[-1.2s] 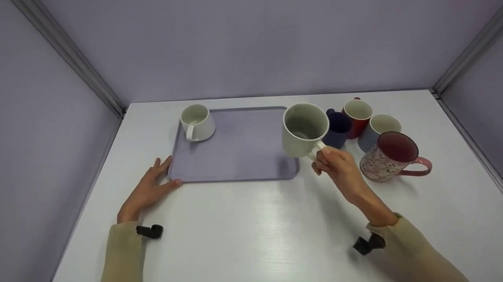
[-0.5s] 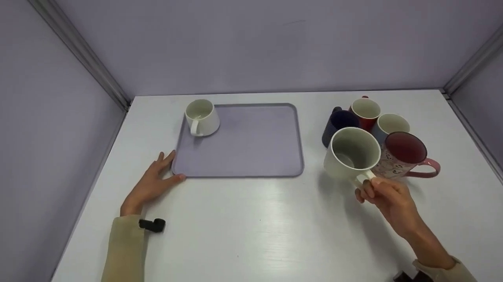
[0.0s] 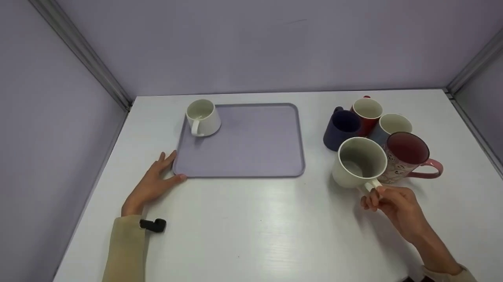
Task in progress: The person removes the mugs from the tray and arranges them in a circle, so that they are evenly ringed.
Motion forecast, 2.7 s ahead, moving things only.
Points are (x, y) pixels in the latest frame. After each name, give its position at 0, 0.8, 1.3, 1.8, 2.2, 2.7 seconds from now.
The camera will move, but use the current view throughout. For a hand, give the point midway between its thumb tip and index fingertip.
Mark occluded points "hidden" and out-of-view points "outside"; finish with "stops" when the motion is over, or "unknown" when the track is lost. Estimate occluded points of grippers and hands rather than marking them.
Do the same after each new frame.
right hand: (376, 196) (376, 197) (379, 197) (382, 195) (383, 194) (392, 175)

